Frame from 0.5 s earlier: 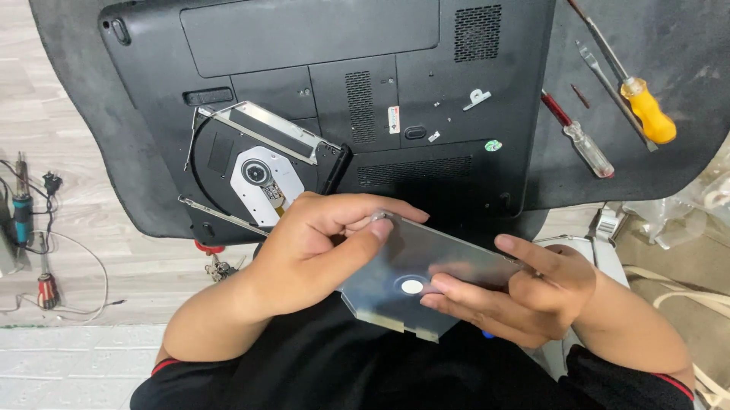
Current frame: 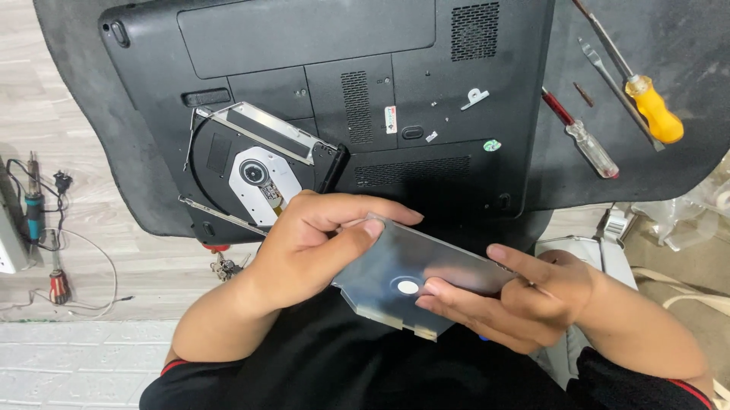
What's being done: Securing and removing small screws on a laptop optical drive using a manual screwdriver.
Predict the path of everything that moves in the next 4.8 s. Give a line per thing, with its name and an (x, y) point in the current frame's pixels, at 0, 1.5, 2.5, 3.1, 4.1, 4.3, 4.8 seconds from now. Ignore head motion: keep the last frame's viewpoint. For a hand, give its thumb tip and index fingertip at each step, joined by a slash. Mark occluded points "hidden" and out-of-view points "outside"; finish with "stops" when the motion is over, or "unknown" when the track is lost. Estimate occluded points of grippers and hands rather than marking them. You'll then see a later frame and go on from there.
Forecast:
silver metal drive cover plate: (415, 276) (430, 299) (460, 260) (488, 269) (461, 293) (434, 281) (428, 255)
blue-capped precision screwdriver: (485, 337) hidden (516, 348) (455, 321) (520, 344) (499, 316) (472, 279)
left hand: (378, 223)/(412, 221) (380, 263)/(405, 253) (410, 269)/(436, 235) (421, 299)/(449, 264) (414, 298)/(420, 245) (406, 288)/(419, 235) (402, 271)/(415, 216)
right hand: (450, 290)/(423, 293) (459, 303)/(449, 310) (564, 403)/(550, 383) (496, 406)/(472, 365) (470, 296)/(472, 255) (440, 287)/(430, 262) (427, 250)/(424, 243)

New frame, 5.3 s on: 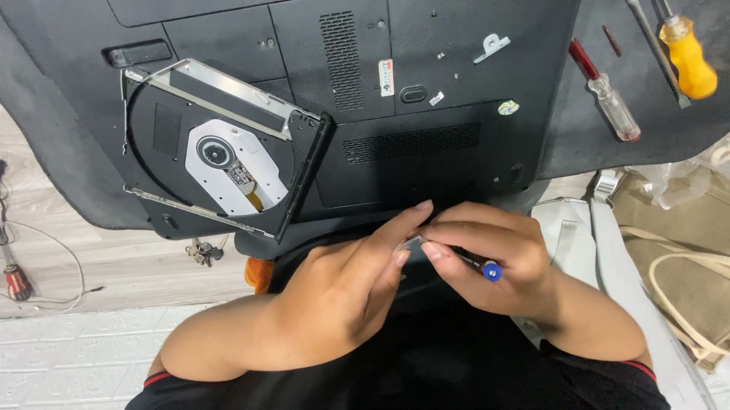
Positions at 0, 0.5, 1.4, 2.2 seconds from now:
silver metal drive cover plate: (420, 247) (424, 245) (436, 236) (455, 231)
blue-capped precision screwdriver: (476, 262) (503, 255) (525, 228) (593, 259)
left hand: (399, 261)/(417, 211) (405, 259)/(427, 212) (404, 251)/(432, 212) (435, 230)/(445, 211)
right hand: (428, 245)/(422, 235) (432, 229)/(429, 230) (427, 228)/(438, 224) (474, 253)/(472, 218)

